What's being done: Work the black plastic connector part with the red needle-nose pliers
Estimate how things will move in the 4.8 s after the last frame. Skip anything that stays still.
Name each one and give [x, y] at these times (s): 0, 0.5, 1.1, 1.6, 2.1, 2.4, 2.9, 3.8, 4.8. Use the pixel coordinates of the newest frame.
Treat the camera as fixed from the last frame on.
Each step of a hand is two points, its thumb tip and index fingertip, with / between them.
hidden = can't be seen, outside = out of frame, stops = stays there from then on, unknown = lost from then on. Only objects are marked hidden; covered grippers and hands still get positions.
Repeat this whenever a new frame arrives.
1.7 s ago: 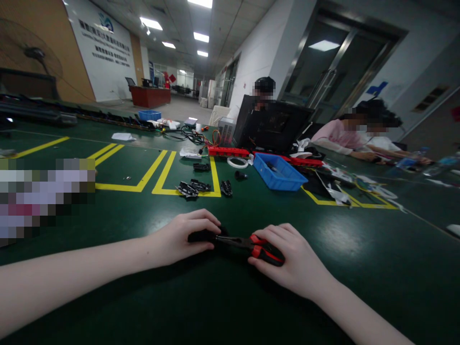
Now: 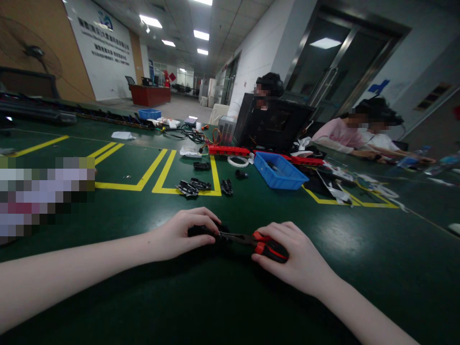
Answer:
red and black needle-nose pliers: [253, 242] [252, 242] [252, 241] [252, 243] [246, 249] [246, 251] [247, 251] [251, 244] [247, 248]
black plastic connector part: [206, 232] [207, 232] [206, 230] [206, 234] [207, 238] [207, 241] [209, 242] [209, 245] [206, 247]
left hand: [214, 236]/[220, 237] [213, 237]/[220, 236] [214, 236]/[219, 235] [215, 243]/[219, 241] [211, 253]/[224, 230] [213, 256]/[222, 238] [215, 260]/[223, 237] [219, 259]/[218, 235] [219, 259]/[216, 239]
right hand: [255, 253]/[256, 238] [255, 253]/[254, 237] [254, 252]/[255, 235] [256, 258]/[257, 242] [251, 263]/[252, 246] [251, 264]/[251, 247] [250, 265]/[251, 243] [255, 257]/[253, 237] [250, 261]/[250, 237]

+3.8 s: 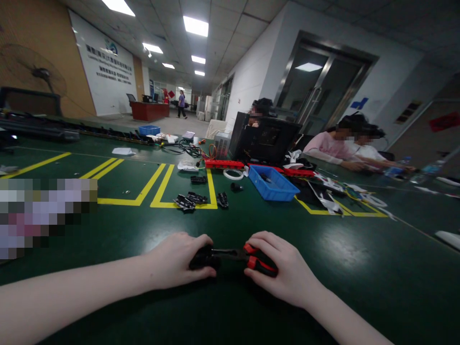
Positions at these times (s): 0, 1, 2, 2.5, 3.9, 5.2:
red and black needle-nose pliers: [244, 256] [241, 260] [240, 262] [239, 264] [242, 265] [244, 262]
left hand: [214, 272]/[214, 248] [214, 272]/[211, 252] [214, 270]/[214, 249] [212, 274]/[215, 253] [212, 273]/[213, 256] [213, 275]/[218, 256]
right hand: [249, 268]/[246, 249] [244, 273]/[243, 249] [244, 274]/[243, 252] [244, 277]/[243, 257] [247, 276]/[246, 259] [248, 273]/[247, 251]

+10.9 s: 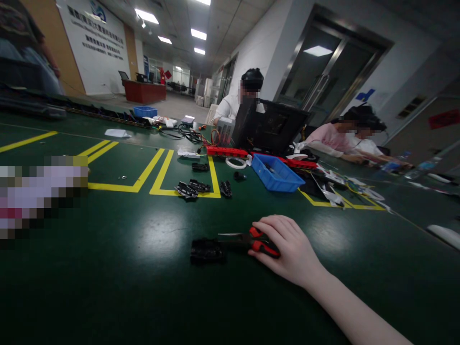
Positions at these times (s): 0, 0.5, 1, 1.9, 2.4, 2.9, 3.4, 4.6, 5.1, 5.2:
red and black needle-nose pliers: [249, 241] [249, 241] [257, 250] [252, 241] [250, 230] [245, 231] [244, 238] stops
black plastic connector part: [208, 252] [208, 252] [208, 252] [207, 250] [209, 241] [210, 242] [212, 249] [209, 242] stops
right hand: [252, 248]/[254, 226] [253, 249]/[254, 226] [263, 247]/[256, 230] [246, 246]/[250, 233] [254, 223]/[252, 224] [250, 221]/[248, 225] [246, 227]/[246, 230] stops

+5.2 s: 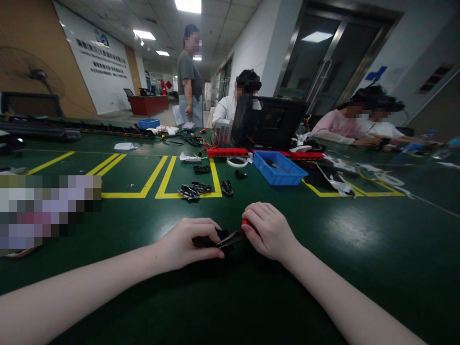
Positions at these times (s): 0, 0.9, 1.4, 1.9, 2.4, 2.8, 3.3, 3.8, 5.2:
red and black needle-nose pliers: [241, 232] [242, 233] [243, 233] [244, 230] [245, 231] [245, 232] [249, 240] [248, 240] [250, 223]
black plastic connector part: [209, 241] [210, 242] [210, 243] [210, 239] [211, 239] [211, 239] [215, 246] [213, 240] [209, 230]
left hand: [224, 253]/[219, 250] [223, 256]/[222, 249] [224, 254]/[225, 249] [224, 250]/[224, 244] [225, 251]/[224, 244] [225, 251]/[224, 246] [227, 260]/[225, 256] [226, 251]/[225, 248] [222, 240]/[221, 238]
right hand: [242, 222]/[244, 225] [241, 224]/[247, 231] [243, 222]/[248, 230] [244, 219]/[249, 229] [249, 220]/[251, 223] [248, 220]/[252, 225] [255, 211]/[253, 221] [247, 250]/[243, 225] [260, 219]/[257, 204]

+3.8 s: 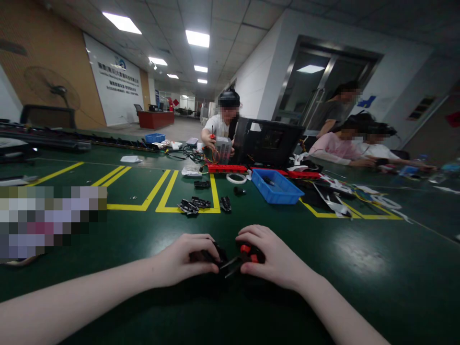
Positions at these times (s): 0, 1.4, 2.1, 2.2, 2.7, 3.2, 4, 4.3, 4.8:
red and black needle-nose pliers: [242, 258] [244, 240] [243, 244] [243, 244] [242, 245] [241, 246] stops
black plastic connector part: [208, 256] [205, 246] [203, 246] [203, 246] [203, 247] [200, 247] [203, 246] [203, 247] [203, 251]
left hand: [220, 268]/[219, 265] [216, 257]/[216, 255] [214, 256]/[217, 253] [214, 256]/[217, 252] [215, 256]/[217, 254] [215, 258]/[215, 253] [215, 266]/[215, 242] [214, 267]/[216, 240] [215, 269]/[222, 242]
right hand: [240, 268]/[237, 242] [254, 237]/[251, 222] [250, 242]/[249, 231] [250, 242]/[248, 231] [247, 246]/[246, 235] [248, 247]/[247, 238] [248, 248]/[246, 239] [246, 249]/[244, 240] [247, 248]/[243, 235]

